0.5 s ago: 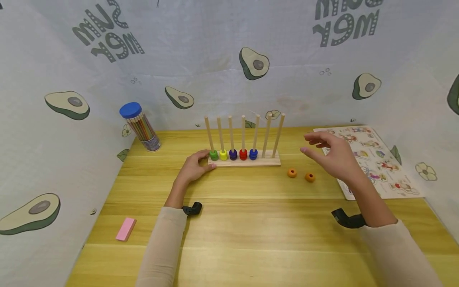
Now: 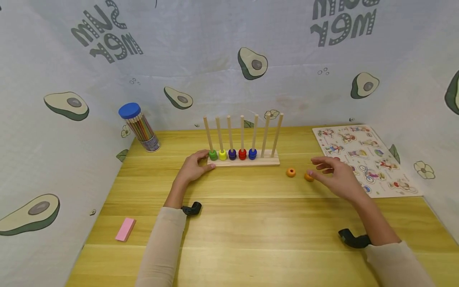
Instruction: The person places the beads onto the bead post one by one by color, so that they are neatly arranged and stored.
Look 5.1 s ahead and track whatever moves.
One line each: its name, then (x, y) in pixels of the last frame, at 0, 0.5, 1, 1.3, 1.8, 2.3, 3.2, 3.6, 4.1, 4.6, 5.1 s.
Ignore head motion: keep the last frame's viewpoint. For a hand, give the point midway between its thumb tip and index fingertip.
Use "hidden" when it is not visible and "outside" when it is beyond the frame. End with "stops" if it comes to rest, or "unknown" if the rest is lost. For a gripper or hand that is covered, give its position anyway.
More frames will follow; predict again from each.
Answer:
orange wooden bead: (309, 177) (309, 176) (309, 176) (309, 176) (309, 170) (305, 145) (271, 110) (267, 117) (262, 155) stops
right hand: (320, 167) (319, 173) (317, 175) (317, 177) (318, 172) (313, 145) (279, 110) (278, 113) (283, 112) (300, 120) (304, 150)

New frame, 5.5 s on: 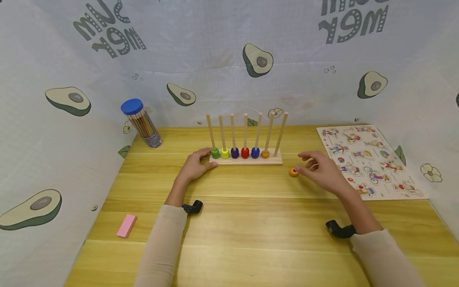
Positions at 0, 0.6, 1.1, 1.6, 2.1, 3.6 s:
orange wooden bead: (293, 172) (294, 171) (294, 172) (296, 163) (302, 137) (273, 112)
right hand: (306, 162) (303, 169) (302, 173) (304, 163) (311, 137) (282, 112)

